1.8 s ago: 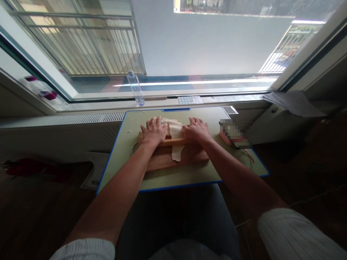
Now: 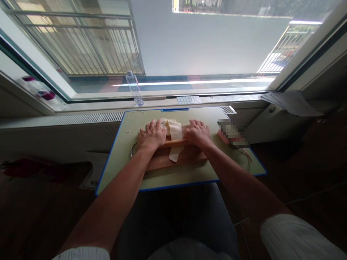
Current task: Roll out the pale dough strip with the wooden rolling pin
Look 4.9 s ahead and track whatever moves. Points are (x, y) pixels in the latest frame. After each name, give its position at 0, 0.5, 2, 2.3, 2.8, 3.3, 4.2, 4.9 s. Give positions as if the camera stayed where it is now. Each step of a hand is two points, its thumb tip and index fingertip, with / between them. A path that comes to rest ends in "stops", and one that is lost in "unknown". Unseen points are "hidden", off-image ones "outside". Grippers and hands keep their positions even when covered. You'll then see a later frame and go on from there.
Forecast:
wooden rolling pin: (174, 143) (178, 153) (177, 148) (179, 153) (176, 145) (174, 139) (177, 149) (175, 139)
long pale dough strip: (176, 140) (178, 148) (176, 142) (178, 147) (176, 142) (176, 141) (177, 145) (176, 141)
left hand: (165, 128)/(161, 120) (167, 144)/(163, 133) (167, 138)/(163, 128) (168, 148)/(164, 136) (166, 135)/(162, 126) (166, 124)/(161, 117) (168, 142)/(165, 131) (167, 125)/(163, 116)
right hand: (188, 129)/(191, 120) (191, 143)/(195, 132) (189, 138)/(193, 127) (191, 146)/(196, 136) (187, 134)/(190, 125) (185, 125)/(188, 118) (189, 141)/(193, 131) (185, 126)/(189, 119)

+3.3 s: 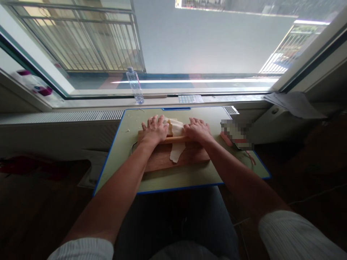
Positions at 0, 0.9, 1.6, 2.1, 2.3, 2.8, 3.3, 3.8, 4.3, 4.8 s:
wooden rolling pin: (175, 139) (179, 149) (176, 139) (179, 150) (180, 156) (179, 156) (175, 141) (176, 145) (178, 150) (187, 120)
long pale dough strip: (178, 142) (179, 147) (178, 142) (179, 143) (179, 149) (179, 148) (175, 137) (176, 139) (180, 148) (180, 139)
left hand: (167, 124)/(162, 116) (169, 142)/(166, 131) (168, 125)/(164, 115) (171, 142)/(167, 131) (173, 155)/(170, 142) (173, 156)/(169, 144) (167, 132)/(162, 123) (169, 139)/(165, 129) (170, 146)/(165, 137) (146, 137)/(141, 129)
right hand: (187, 125)/(190, 118) (191, 142)/(195, 132) (187, 126)/(190, 118) (189, 141)/(193, 131) (191, 154)/(194, 142) (190, 153)/(194, 141) (181, 130)/(186, 124) (184, 136)/(189, 131) (184, 153)/(188, 145) (191, 128)/(192, 129)

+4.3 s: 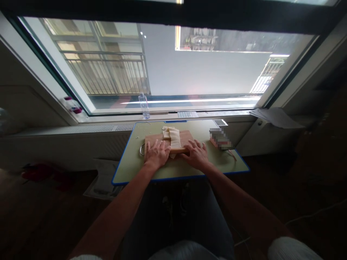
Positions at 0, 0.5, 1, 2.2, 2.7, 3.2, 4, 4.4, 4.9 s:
wooden rolling pin: (176, 151) (184, 129) (184, 133) (181, 145) (179, 150) (178, 155) (175, 158) (175, 159) (174, 155)
long pale dough strip: (176, 142) (175, 136) (175, 136) (175, 141) (176, 142) (176, 140) (175, 145) (176, 149) (177, 151)
wooden cutting board with metal handle: (170, 144) (169, 146) (170, 154) stops
left hand: (170, 147)/(166, 142) (152, 142)/(148, 137) (156, 144)/(154, 139) (169, 162)/(174, 158) (174, 167)/(175, 164) (177, 167)/(179, 167) (170, 161)/(173, 158) (166, 148)/(166, 140) (166, 139)/(165, 136)
right hand: (181, 153)/(184, 148) (186, 134)/(188, 136) (186, 137)/(188, 138) (189, 153)/(189, 153) (188, 157)/(189, 155) (187, 160)/(187, 157) (183, 159)/(184, 154) (183, 148)/(185, 141) (182, 140)/(186, 135)

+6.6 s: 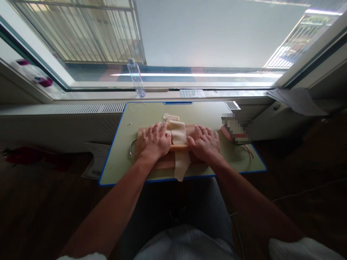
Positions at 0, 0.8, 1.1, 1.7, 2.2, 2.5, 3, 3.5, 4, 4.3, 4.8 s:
wooden rolling pin: (178, 147) (180, 154) (179, 147) (178, 149) (179, 152) (178, 153) (178, 144) (178, 140) (179, 145) (180, 151) (179, 150)
left hand: (169, 134)/(166, 123) (169, 145)/(165, 133) (170, 134)/(166, 123) (169, 137)/(167, 126) (170, 144)/(167, 133) (170, 144)/(167, 133) (168, 127)/(163, 118) (170, 120)/(165, 114) (172, 130)/(167, 120) (172, 142)/(167, 130) (173, 141)/(170, 130)
right hand: (190, 136)/(197, 126) (193, 146)/(198, 136) (190, 135)/(196, 125) (188, 138)/(190, 129) (186, 144)/(189, 136) (188, 135)/(193, 129) (188, 128)/(192, 125) (186, 123)/(192, 116) (189, 133)/(194, 123) (192, 144)/(199, 133) (187, 139)/(192, 129)

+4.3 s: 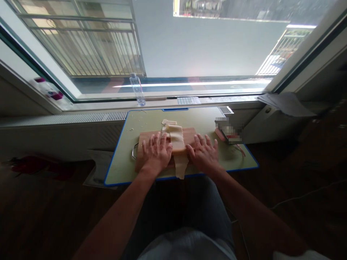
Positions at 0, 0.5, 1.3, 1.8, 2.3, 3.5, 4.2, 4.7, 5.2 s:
wooden rolling pin: (178, 152) (177, 151) (176, 141) (177, 146) (179, 156) (176, 140) (177, 146) (178, 151) (177, 143)
left hand: (170, 144)/(166, 133) (171, 143)/(168, 133) (172, 125)/(167, 118) (173, 136)/(168, 125) (174, 152)/(169, 141) (171, 124)/(166, 119) (171, 137)/(166, 125) (174, 152)/(169, 140) (171, 133)/(164, 124)
right hand: (188, 145)/(195, 135) (184, 141)/(189, 132) (180, 124)/(188, 120) (182, 136)/(189, 127) (186, 152)/(191, 141) (183, 126)/(186, 122) (184, 136)/(188, 128) (187, 150)/(191, 140) (182, 133)/(187, 126)

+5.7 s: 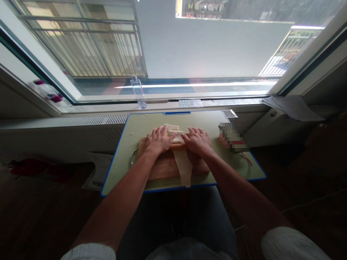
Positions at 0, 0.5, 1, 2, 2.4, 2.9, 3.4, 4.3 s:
wooden rolling pin: (177, 146) (178, 147) (178, 153) (177, 147) (176, 146) (177, 148) (177, 153) (178, 155)
left hand: (175, 132)/(166, 125) (175, 135)/(167, 127) (173, 145)/(166, 135) (167, 137)/(167, 128) (171, 133)/(167, 126) (172, 136)/(168, 130) (171, 145)/(167, 136) (171, 149)/(167, 139)
right hand: (182, 134)/(189, 128) (183, 137)/(188, 131) (185, 146)/(190, 138) (179, 136)/(186, 130) (178, 132)/(186, 128) (179, 136)/(186, 131) (184, 145)/(189, 135) (184, 149)/(190, 141)

